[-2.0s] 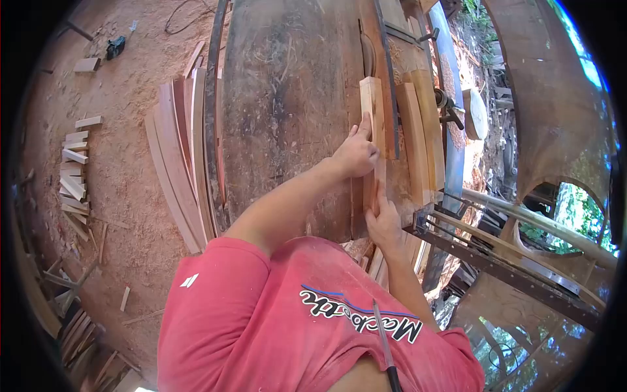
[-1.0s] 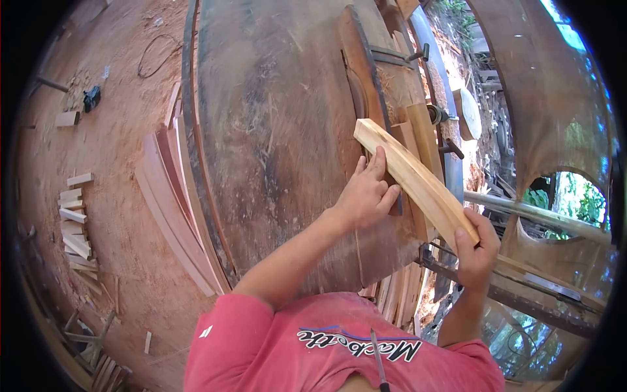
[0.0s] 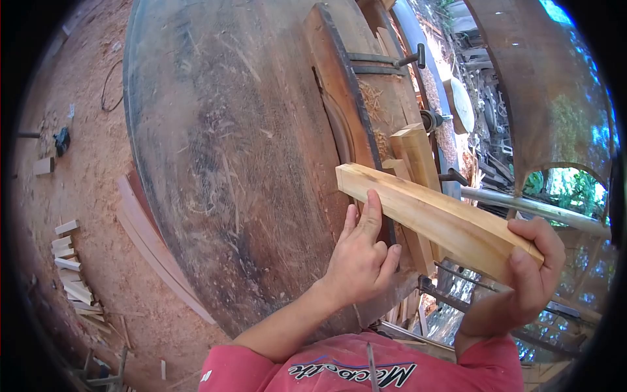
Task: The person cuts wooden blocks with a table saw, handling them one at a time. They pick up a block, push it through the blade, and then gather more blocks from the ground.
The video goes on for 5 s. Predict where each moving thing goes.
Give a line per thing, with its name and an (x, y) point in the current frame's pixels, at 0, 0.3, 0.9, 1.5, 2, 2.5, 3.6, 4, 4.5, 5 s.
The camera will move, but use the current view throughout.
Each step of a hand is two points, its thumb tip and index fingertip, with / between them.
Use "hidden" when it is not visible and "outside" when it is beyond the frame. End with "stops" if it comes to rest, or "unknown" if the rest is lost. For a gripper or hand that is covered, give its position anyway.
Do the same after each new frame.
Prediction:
pale wooden block: (431, 216) (437, 190) (358, 241) (344, 250) (332, 249) (346, 252) (344, 287) (347, 289) (352, 293) (349, 296)
left hand: (396, 252)/(375, 252) (397, 243)/(377, 242) (360, 300)/(349, 298) (343, 325)/(338, 315) (353, 324)/(345, 322) (352, 322)/(344, 318) (351, 311)/(334, 307) outside outside (432, 386)/(430, 384)
right hand: (516, 259)/(519, 229) (534, 204)/(525, 191) (379, 334)/(396, 320) (381, 335)/(398, 333) (386, 325)/(401, 321) (405, 326)/(429, 313) (361, 329)/(358, 323) (364, 322)/(363, 318) stops

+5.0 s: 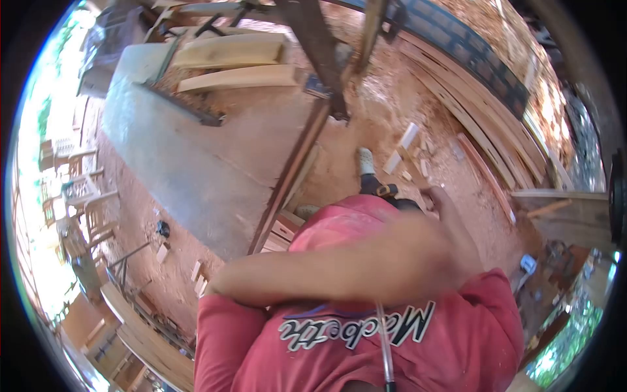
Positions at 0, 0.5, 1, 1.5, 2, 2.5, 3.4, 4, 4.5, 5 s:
pale wooden block: (415, 174) (416, 179) (415, 173) (399, 153) (399, 153) hidden hidden hidden hidden hidden
light tan wooden block: (239, 77) (239, 77) (239, 77) (239, 77) (234, 76) (213, 120) (213, 135) (205, 131) stops
left hand: (435, 279)/(428, 274) (262, 202)/(256, 210) (262, 200)/(257, 208) (249, 188)/(251, 200) (235, 188)/(250, 198) (191, 164)/(213, 149) (210, 140)/(224, 145) (209, 134)/(219, 138) (207, 132)/(216, 135) (205, 131)/(214, 134)
right hand: (421, 190)/(422, 191) (428, 182)/(422, 190) (419, 168)/(421, 174) (390, 175)/(397, 179) (285, 83)/(293, 61) (265, 159)/(269, 159) (262, 176)/(237, 149) (251, 166)/(229, 141) (245, 165)/(223, 138) (244, 163)/(223, 137)

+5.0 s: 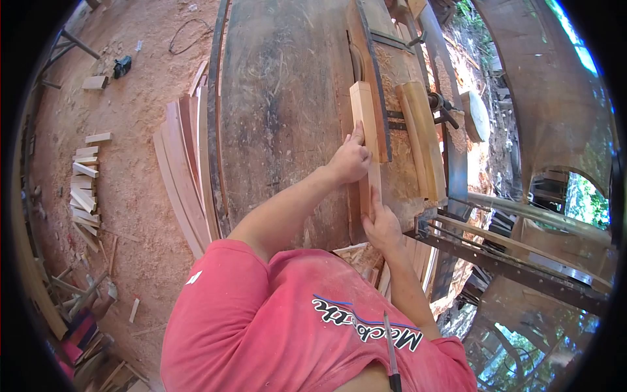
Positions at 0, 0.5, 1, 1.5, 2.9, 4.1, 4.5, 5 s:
light tan wooden block: (367, 149) (367, 144) (379, 142) (400, 105) (403, 44) (378, 170) (369, 172) (368, 165)
left hand: (370, 155)/(361, 159) (370, 154)/(361, 160) (369, 144)/(358, 152) (374, 124)/(362, 132) (384, 95)/(372, 101) (383, 184)/(377, 188) (372, 190)/(365, 190) (371, 183)/(363, 183)
right hand: (366, 217)/(378, 185) (365, 218)/(379, 189) (391, 213)/(406, 191) (451, 167)/(460, 148) (463, 29)/(461, 28) (368, 241)/(384, 235) (366, 241)/(384, 219) (367, 234)/(378, 204)

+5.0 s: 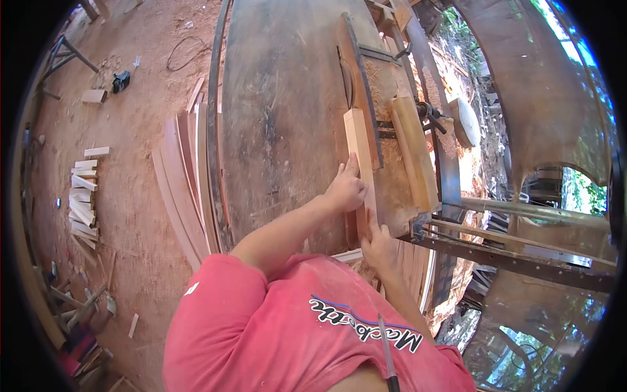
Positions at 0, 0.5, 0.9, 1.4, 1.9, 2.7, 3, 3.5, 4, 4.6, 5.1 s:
light tan wooden block: (362, 171) (358, 158) (357, 155) (357, 155) (357, 152) (387, 100) (388, 85) (389, 72) (389, 51) (375, 187) (376, 244)
left hand: (365, 188)/(357, 189) (363, 177)/(358, 178) (363, 172)/(358, 174) (363, 170)/(358, 172) (364, 168)/(358, 170) (375, 138)/(367, 145) (374, 133)/(366, 138) (378, 117)/(364, 124) (379, 116)/(368, 122) (355, 203)/(345, 199) (347, 197)/(340, 200)
right hand: (364, 237)/(373, 209) (362, 225)/(372, 196) (361, 220)/(372, 190) (359, 226)/(373, 199) (363, 222)/(374, 197) (436, 146)/(440, 132) (445, 118)/(448, 105) (457, 78)/(454, 68) (444, 53)/(439, 46) (369, 249)/(379, 246) (370, 289)/(376, 279)

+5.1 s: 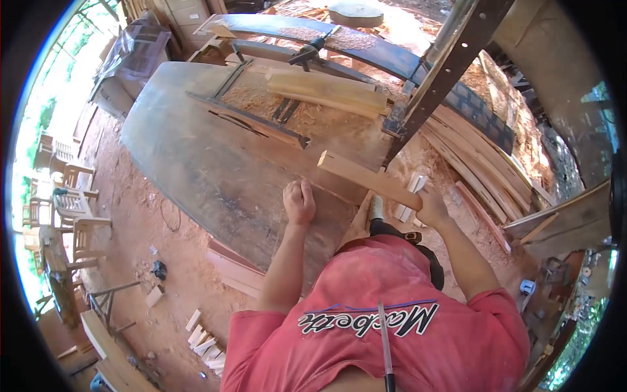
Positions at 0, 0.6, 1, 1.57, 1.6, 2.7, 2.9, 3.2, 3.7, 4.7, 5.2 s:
light tan wooden block: (370, 180) (345, 185) (372, 172) (460, 218) (457, 221) (426, 210) hidden hidden hidden hidden hidden
yellowish wooden block: (327, 91) (327, 91) (327, 91) (327, 91) (327, 91) (325, 97) (319, 105) (308, 158) (316, 180) (306, 158) (293, 151)
left hand: (304, 182)/(308, 187) (314, 202)/(310, 187) (338, 195)/(338, 178) (345, 182)/(340, 191) (345, 182)/(341, 191) (323, 202)/(327, 197) (300, 190)/(307, 185) (278, 173)/(290, 163) (264, 170)/(272, 172) (301, 160)/(306, 171) (297, 155)/(300, 162)
right hand: (421, 210)/(418, 198) (395, 188)/(392, 170) (418, 181)/(411, 164) (456, 234)/(458, 233) (453, 234)/(456, 234) (370, 126)/(371, 112) (364, 142)/(356, 139) (363, 204)/(349, 176) (373, 211)/(359, 179) (361, 199)/(341, 165) (344, 190)/(326, 162)

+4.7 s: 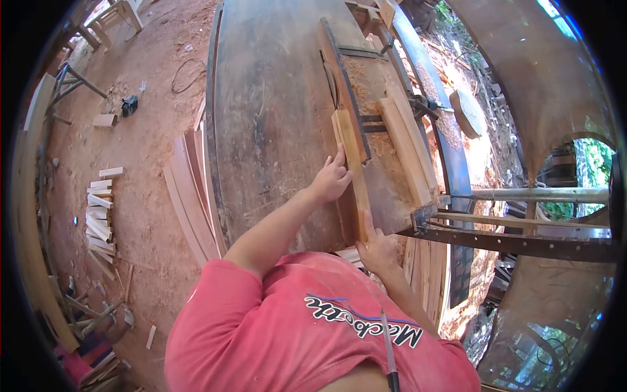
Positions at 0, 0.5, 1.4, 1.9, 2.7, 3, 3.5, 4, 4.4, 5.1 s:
yellowish wooden block: (353, 174) (350, 159) (347, 149) (349, 147) (363, 92) (358, 75) (346, 52) (365, 71) (357, 171) (356, 174)
left hand: (351, 173)/(341, 182) (352, 167)/(345, 171) (349, 154)/(345, 159) (348, 151)/(342, 158) (349, 120)/(343, 131) (351, 112)/(345, 119) (349, 102)/(340, 111) (353, 107)/(345, 116) (342, 189)/(336, 186) (363, 177)/(357, 187)
right hand: (357, 246)/(372, 210) (355, 228)/(366, 196) (353, 216)/(363, 184) (357, 213)/(366, 182) (414, 101)/(416, 92) (415, 75)/(421, 73) (401, 27)/(413, 38) (395, 51)/(403, 54) (367, 240)/(383, 225) (364, 242)/(381, 230)

